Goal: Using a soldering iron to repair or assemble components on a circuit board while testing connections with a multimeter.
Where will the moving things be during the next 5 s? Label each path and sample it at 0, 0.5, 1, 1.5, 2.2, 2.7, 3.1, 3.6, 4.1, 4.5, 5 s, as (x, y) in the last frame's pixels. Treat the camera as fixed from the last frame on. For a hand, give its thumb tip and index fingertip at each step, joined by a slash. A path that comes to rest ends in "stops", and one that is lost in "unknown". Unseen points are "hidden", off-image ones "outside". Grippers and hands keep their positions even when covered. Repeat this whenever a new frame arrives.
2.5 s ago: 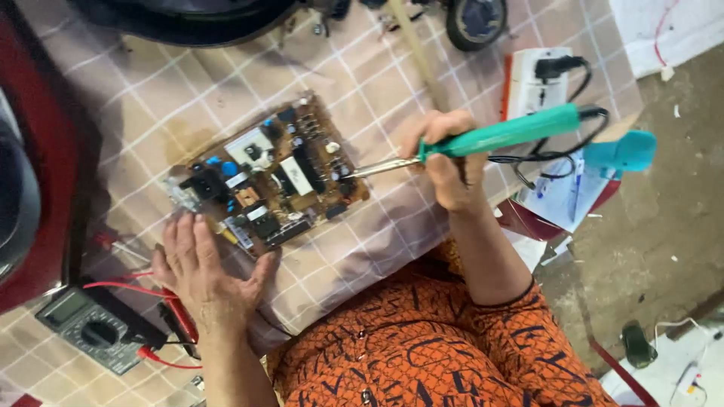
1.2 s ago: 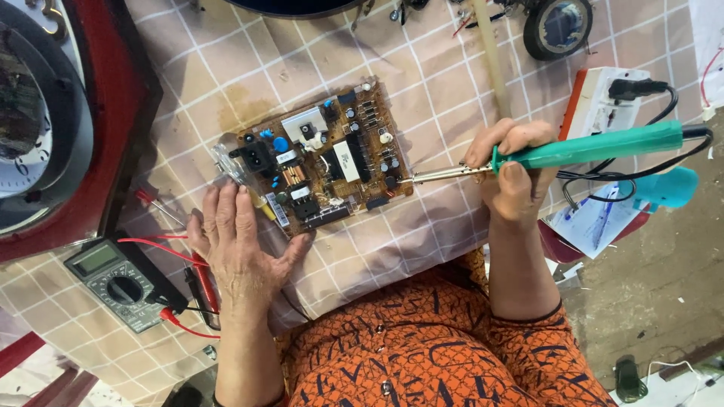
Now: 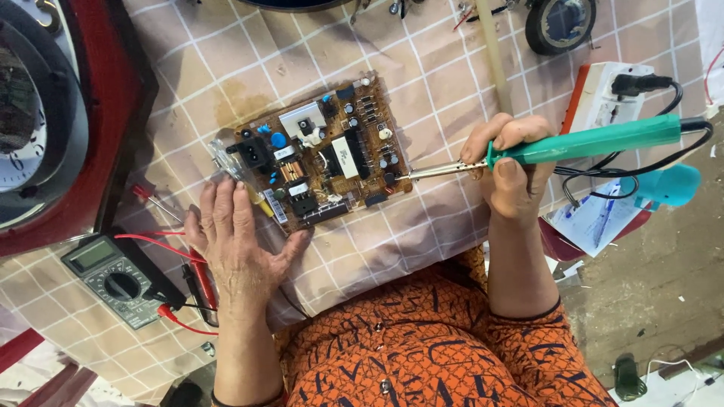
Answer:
green-handled soldering iron: (557, 148) (550, 152) (557, 220) (543, 199) (541, 194) (530, 240) (480, 243) (481, 240) (471, 241) (445, 266) (444, 264)
right hand: (502, 157)/(501, 146) (496, 165)/(498, 154) (501, 223)/(507, 208) (494, 203)/(500, 191) (496, 202)/(495, 189) (491, 252)/(488, 229) (449, 241)/(443, 223) (449, 236)/(446, 220) (442, 238)/(441, 224) (407, 250)/(414, 244) (410, 251)/(413, 242)

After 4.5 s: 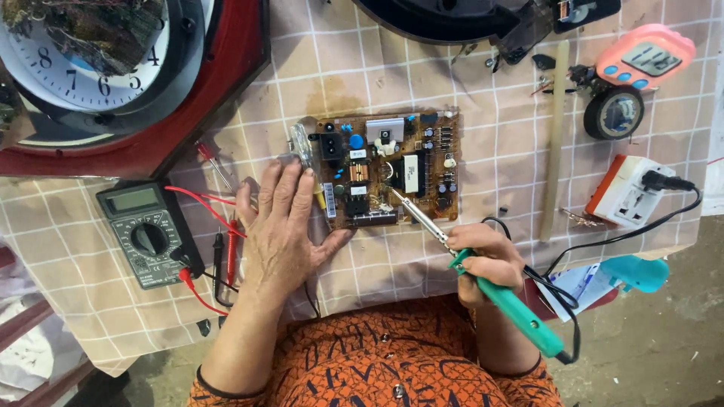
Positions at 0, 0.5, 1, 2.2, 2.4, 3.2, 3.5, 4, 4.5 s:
green-handled soldering iron: (498, 293) (498, 291) (535, 263) (536, 245) (535, 244) (544, 255) (507, 311) (369, 370) (258, 306)
left hand: (352, 230)/(310, 174) (350, 229)/(309, 173) (350, 229)/(309, 173) (351, 226)/(309, 172) (351, 226)/(310, 172) (345, 233)/(297, 176) (319, 261)/(290, 227) (375, 316)/(347, 333) (298, 284)/(279, 261)
right hand: (463, 271)/(470, 267) (467, 272)/(469, 265) (510, 257)/(510, 249) (508, 241)/(507, 233) (509, 240)/(506, 232) (519, 250)/(516, 241) (460, 304)/(465, 288) (347, 355)/(339, 343) (445, 345)/(423, 342)

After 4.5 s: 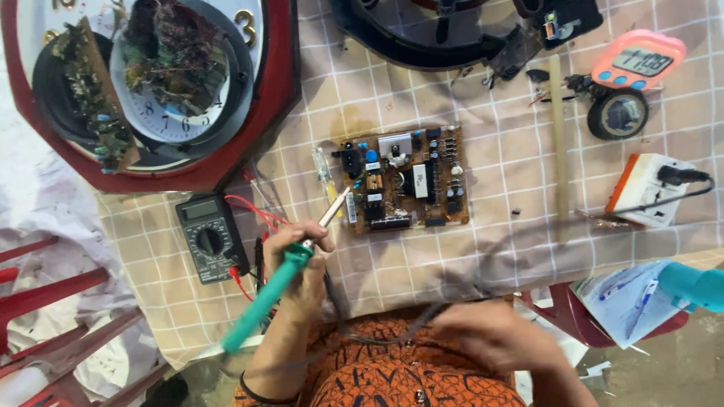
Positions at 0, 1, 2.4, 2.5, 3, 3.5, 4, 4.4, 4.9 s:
green-handled soldering iron: (285, 271) (272, 242) (286, 263) (288, 261) (291, 246) (285, 240) (283, 246) (295, 251) (308, 266)
left hand: (316, 257)/(302, 238) (303, 225)/(297, 213) (319, 240)/(310, 225) (321, 240)/(313, 224) (324, 229)/(317, 212) (317, 226)/(313, 210) (315, 231)/(311, 215) (327, 237)/(322, 221) (339, 244)/(335, 234)
right hand: (457, 333)/(435, 329) (529, 235)/(518, 241) (527, 234)/(516, 240) (526, 235)/(514, 239) (521, 235)/(513, 240) (522, 234)/(512, 238) (522, 235)/(511, 241) (522, 237)/(512, 241) (524, 239)/(517, 244)

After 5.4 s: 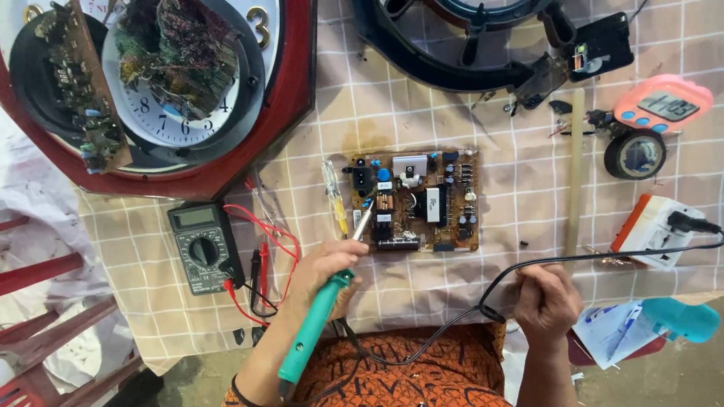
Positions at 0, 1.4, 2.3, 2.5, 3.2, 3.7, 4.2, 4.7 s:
green-handled soldering iron: (325, 301) (307, 291) (314, 297) (290, 293) (299, 273) (316, 292) (320, 292) (303, 266)
left hand: (360, 276)/(353, 261) (346, 280)/(341, 252) (352, 285)/(345, 260) (329, 282)/(321, 254) (340, 264)/(339, 235) (355, 279)/(349, 255) (360, 278)/(354, 252) (347, 257)/(340, 229)

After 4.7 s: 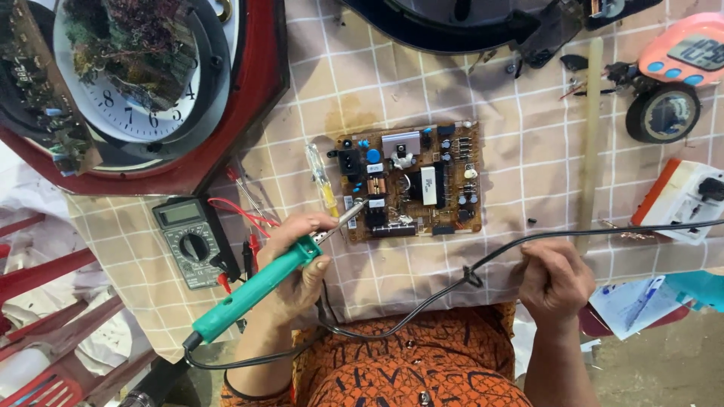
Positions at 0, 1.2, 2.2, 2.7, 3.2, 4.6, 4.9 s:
green-handled soldering iron: (281, 268) (288, 292) (290, 294) (290, 295) (284, 306) stops
left hand: (328, 255)/(319, 224) (328, 278)/(320, 250) (328, 279)/(319, 253) (329, 281)/(318, 256) (323, 295)/(313, 269) (326, 295)/(317, 273) (328, 291)/(319, 266)
right hand: (538, 244)/(522, 249) (543, 248)/(536, 260) (544, 248)/(532, 255) (546, 249)/(532, 257) (545, 247)/(532, 253) stops

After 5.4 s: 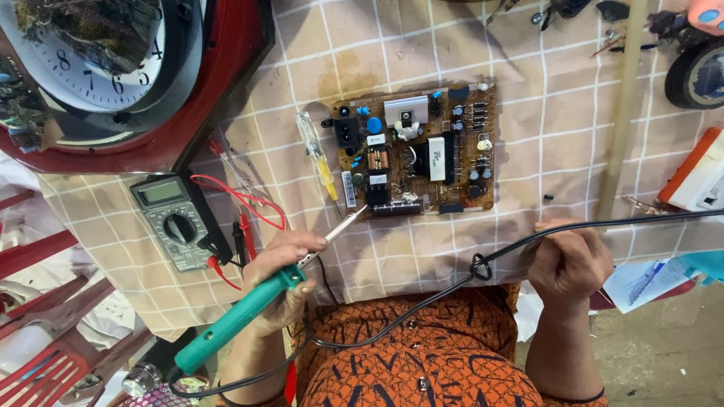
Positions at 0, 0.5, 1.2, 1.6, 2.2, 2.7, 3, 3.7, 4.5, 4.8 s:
green-handled soldering iron: (267, 293) (272, 291) (269, 300) (277, 300) (283, 307) (288, 312) (286, 302) (293, 313) (342, 307) (298, 292)
left hand: (310, 283)/(302, 256) (320, 281)/(310, 252) (313, 288)/(308, 261) (321, 289)/(317, 262) (332, 292)/(326, 266) (338, 290)/(331, 267) (321, 291)/(320, 271) (329, 299)/(333, 277) (382, 315)/(372, 277) (338, 303)/(332, 277)
right hand: (559, 228)/(544, 232) (558, 227)/(542, 228) (558, 226)/(541, 233) (555, 225)/(544, 232) (555, 224)/(541, 229) (558, 227)/(543, 232) (558, 225)/(543, 231) (557, 228)/(541, 232) (412, 399)/(414, 343) (546, 324)/(547, 311)

